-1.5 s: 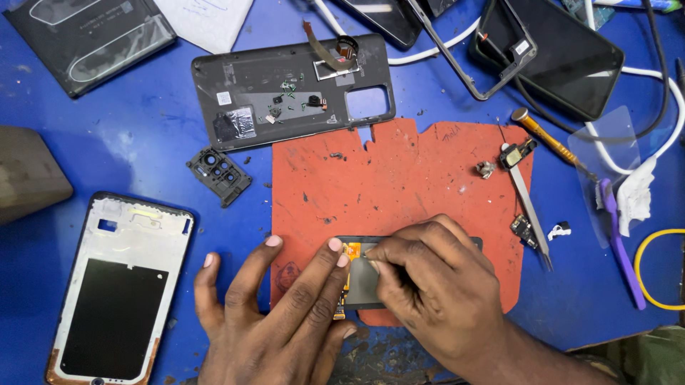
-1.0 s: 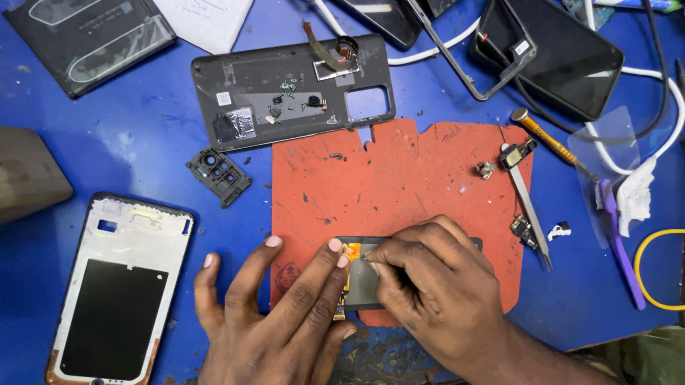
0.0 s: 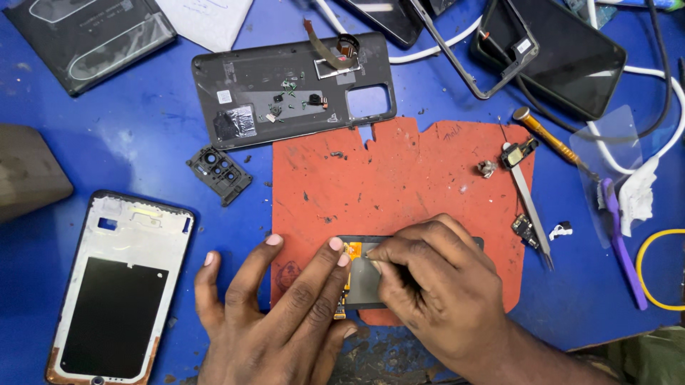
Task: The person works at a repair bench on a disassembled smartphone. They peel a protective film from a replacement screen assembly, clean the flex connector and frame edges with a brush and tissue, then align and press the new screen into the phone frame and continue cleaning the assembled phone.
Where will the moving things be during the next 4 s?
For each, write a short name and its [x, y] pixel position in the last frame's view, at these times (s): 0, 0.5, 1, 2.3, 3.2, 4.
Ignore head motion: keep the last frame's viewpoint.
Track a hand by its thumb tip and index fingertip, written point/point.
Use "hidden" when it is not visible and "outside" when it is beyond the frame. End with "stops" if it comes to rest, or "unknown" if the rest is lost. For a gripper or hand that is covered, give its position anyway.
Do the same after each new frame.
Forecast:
small metal blade: [367, 255] [367, 255] [397, 234] [368, 247] stops
right hand: [380, 262]/[384, 250] [380, 263]/[383, 252] [415, 238]/[413, 222] [381, 254]/[383, 239] stops

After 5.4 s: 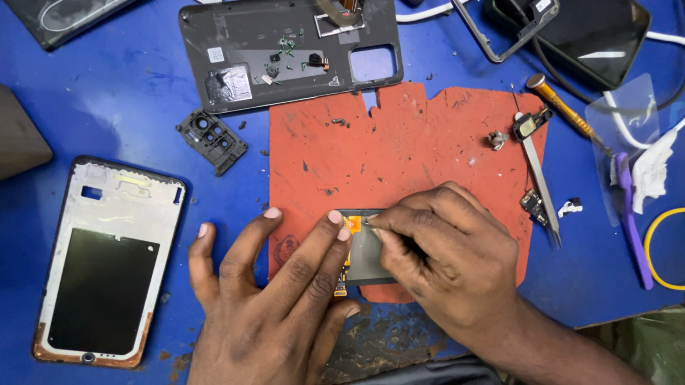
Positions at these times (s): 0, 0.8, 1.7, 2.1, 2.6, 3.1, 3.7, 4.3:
phone screen assembly with orange flex cable: [401, 246] [407, 246] [413, 219] stops
small metal blade: [369, 222] [402, 209] [380, 263] [376, 270] stops
left hand: [352, 306]/[340, 241] [349, 306]/[337, 245] [355, 334]/[351, 285] [352, 330]/[352, 280] [349, 331]/[353, 280] [348, 328]/[352, 280] stops
right hand: [381, 230]/[385, 216] [423, 218]/[422, 198] [389, 272]/[394, 256] [383, 275]/[391, 264] stops

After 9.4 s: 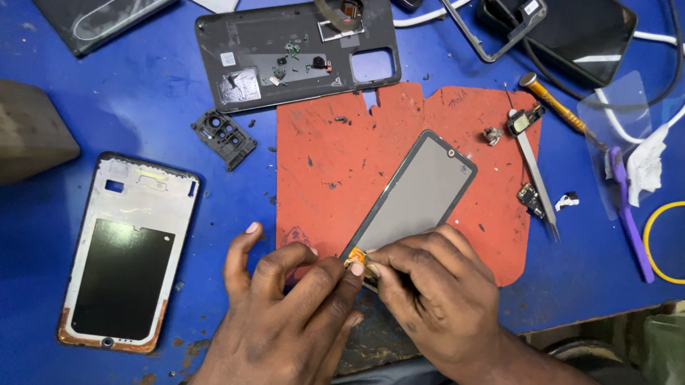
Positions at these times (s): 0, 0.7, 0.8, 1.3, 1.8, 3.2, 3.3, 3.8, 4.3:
phone screen assembly with orange flex cable: [412, 210] [413, 210] [413, 209] [408, 210] [394, 214] [382, 199] [375, 196] [374, 209] [328, 178]
small metal blade: [369, 256] [370, 256] [370, 255] [402, 243] [441, 265] [526, 233] stops
crumpled white tissue: [645, 166] [645, 166] [645, 166] [645, 166] [645, 166] [645, 166] [645, 166] [645, 160] [631, 155]
purple toothbrush: [628, 216] [628, 216] [628, 216] [628, 216] [628, 216] [628, 216] [628, 216] [668, 217] [656, 222]
left hand: [353, 320]/[354, 270] [353, 320]/[354, 270] [353, 320]/[354, 270] [349, 308]/[353, 266] [327, 269]/[317, 231] [363, 256]/[340, 161] [354, 254]/[336, 151] [351, 235]/[336, 197] [332, 254]/[324, 152]
right hand: [377, 266]/[381, 252] [378, 264]/[381, 249] [376, 265]/[379, 250] [412, 248]/[417, 238] [448, 262]/[456, 256] [539, 228]/[558, 218] [571, 222]/[591, 216] [633, 202]/[662, 182] [621, 201]/[641, 193]

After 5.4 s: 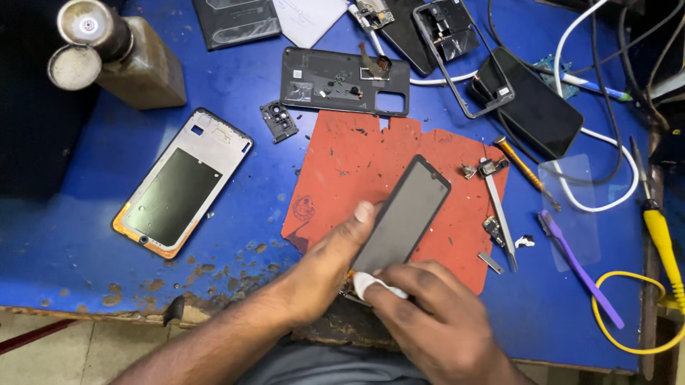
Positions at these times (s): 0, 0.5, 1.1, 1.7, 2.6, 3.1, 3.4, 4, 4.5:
phone screen assembly with orange flex cable: [398, 228] [400, 228] [402, 229] [401, 229] [388, 225] [378, 205] [373, 204] [367, 200] [367, 204]
crumpled white tissue: [370, 284] [364, 283] [361, 283] [360, 281] [445, 277] [482, 263] [476, 265] [470, 266] [381, 283]
left hand: [361, 209]/[408, 217] [365, 210]/[412, 214] [366, 212]/[413, 216] [361, 212]/[410, 218] [337, 193]/[406, 234] [321, 183]/[397, 214] [317, 187]/[393, 222] [309, 184]/[387, 220] [322, 200]/[386, 230]
right hand: [381, 306]/[374, 288] [373, 303]/[367, 283] [373, 307]/[362, 283] [374, 315]/[364, 281] [455, 284]/[454, 269] [490, 264]/[496, 260] [486, 264]/[490, 259] [481, 268]/[483, 261] [394, 314]/[388, 286]

